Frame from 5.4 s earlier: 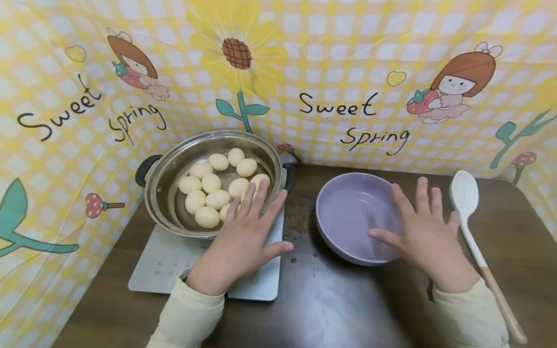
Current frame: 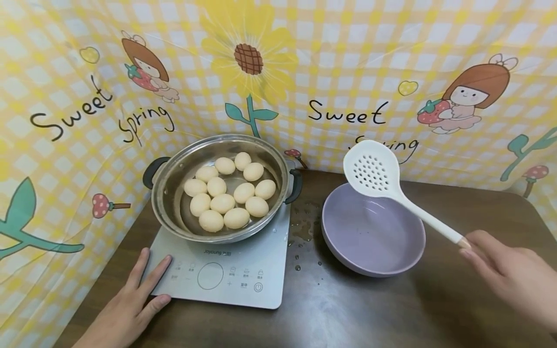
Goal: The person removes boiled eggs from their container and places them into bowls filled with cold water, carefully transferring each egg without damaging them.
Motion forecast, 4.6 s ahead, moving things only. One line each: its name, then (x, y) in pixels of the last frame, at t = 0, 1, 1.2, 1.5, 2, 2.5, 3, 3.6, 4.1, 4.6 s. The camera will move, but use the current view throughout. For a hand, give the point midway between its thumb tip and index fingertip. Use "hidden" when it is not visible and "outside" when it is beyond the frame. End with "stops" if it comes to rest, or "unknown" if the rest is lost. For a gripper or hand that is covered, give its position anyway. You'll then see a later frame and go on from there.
white slotted spoon with wooden handle tip: (413, 208) (365, 193) (347, 188) (322, 181) (293, 185) (279, 194) (272, 205) (272, 204) (284, 195) (339, 178)
pale boiled egg: (237, 218) (237, 218) (237, 218) (237, 218) (237, 218) (228, 230) (226, 227) (222, 225) (234, 194) (290, 162)
right hand: (447, 245) (404, 231) (390, 224) (366, 211) (346, 195) (331, 196) (321, 203) (318, 207) (333, 201) (383, 189)

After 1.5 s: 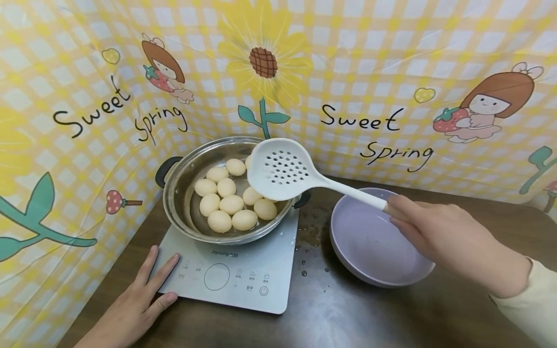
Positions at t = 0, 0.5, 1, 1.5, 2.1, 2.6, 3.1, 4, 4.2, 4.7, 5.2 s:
white slotted spoon with wooden handle tip: (333, 186) (304, 189) (290, 197) (282, 208) (282, 207) (295, 199) (351, 183) (418, 216) (422, 220) (426, 212) (432, 201)
pale boiled egg: (245, 220) (245, 220) (236, 231) (235, 228) (230, 226) (243, 195) (301, 165) (380, 187) (385, 190) (364, 204) (341, 242)
right hand: (378, 218) (358, 201) (342, 201) (332, 208) (329, 212) (345, 207) (396, 196) (465, 235) (469, 239) (466, 232) (481, 233)

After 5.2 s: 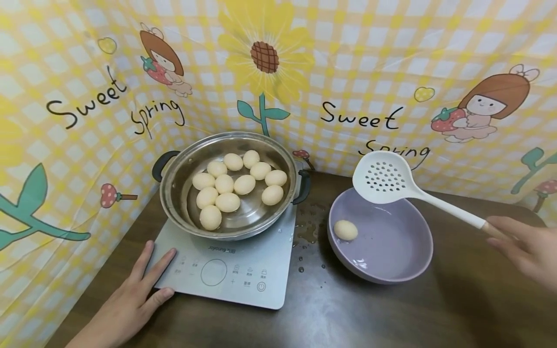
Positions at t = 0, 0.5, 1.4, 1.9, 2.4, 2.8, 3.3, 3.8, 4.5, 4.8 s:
white slotted spoon with wooden handle tip: (429, 199) (408, 198) (316, 165) (307, 175) (292, 199) (284, 202) (283, 205) (280, 210) (306, 195) (326, 194)
pale boiled egg: (272, 195) (272, 195) (272, 195) (268, 204) (251, 222) (234, 224) (227, 222) (224, 204) (251, 181) (272, 172)
right hand: (477, 231) (451, 220) (362, 185) (359, 184) (335, 199) (331, 208) (330, 210) (326, 213) (352, 205) (371, 205)

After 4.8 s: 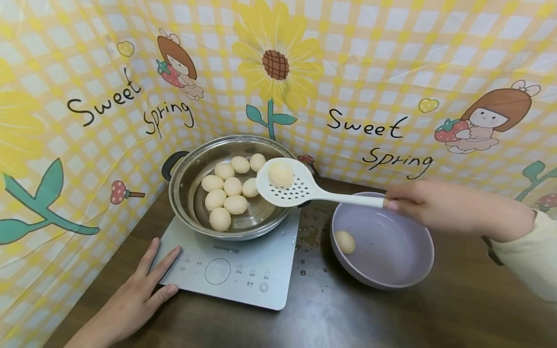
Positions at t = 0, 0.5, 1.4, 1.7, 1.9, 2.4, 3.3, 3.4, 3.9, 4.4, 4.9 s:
white slotted spoon with wooden handle tip: (332, 197) (348, 202) (387, 212) (401, 220) (403, 224) (410, 231) (417, 207) (419, 200) (410, 199) (366, 183) (320, 165)
pale boiled egg: (280, 174) (315, 177) (350, 183) (356, 194) (356, 201) (363, 210) (375, 224) stops
right hand: (375, 210) (391, 216) (430, 227) (442, 236) (444, 240) (451, 249) (457, 228) (459, 223) (450, 223) (409, 213) (366, 185)

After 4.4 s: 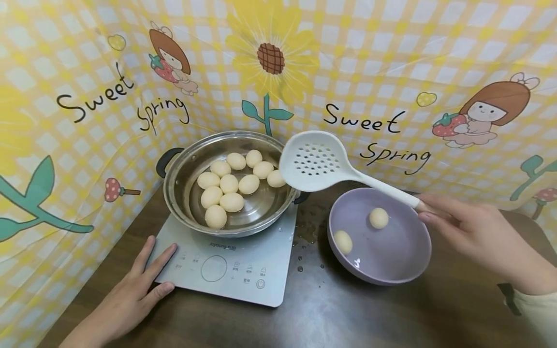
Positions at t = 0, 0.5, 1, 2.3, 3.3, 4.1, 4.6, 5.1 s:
white slotted spoon with wooden handle tip: (363, 179) (316, 161) (307, 166) (305, 166) (296, 194) (276, 204) (275, 207) (288, 208)
pale boiled egg: (277, 179) (277, 179) (277, 179) (277, 179) (253, 218) (225, 219) (229, 212) (259, 201)
right hand: (406, 210) (362, 181) (350, 172) (357, 172) (337, 195) (320, 210) (317, 214) (330, 215)

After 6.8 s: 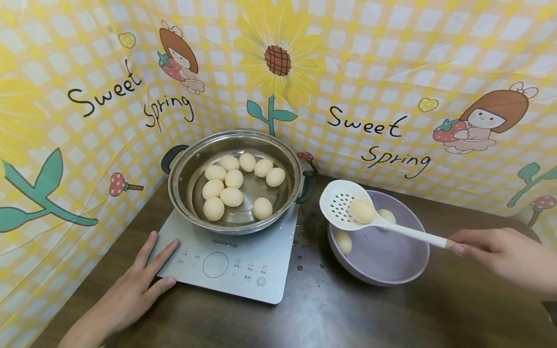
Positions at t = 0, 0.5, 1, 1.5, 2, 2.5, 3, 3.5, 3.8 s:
white slotted spoon with wooden handle tip: (391, 227) (403, 234) (414, 230) (424, 202) (404, 207) (366, 186) (324, 185) (305, 193) (296, 188)
pale boiled egg: (362, 211) (363, 225) (368, 229) (374, 228) stops
right hand: (435, 244) (446, 256) (456, 251) (469, 237) (449, 238) (410, 220) (371, 210) (353, 206) (340, 201)

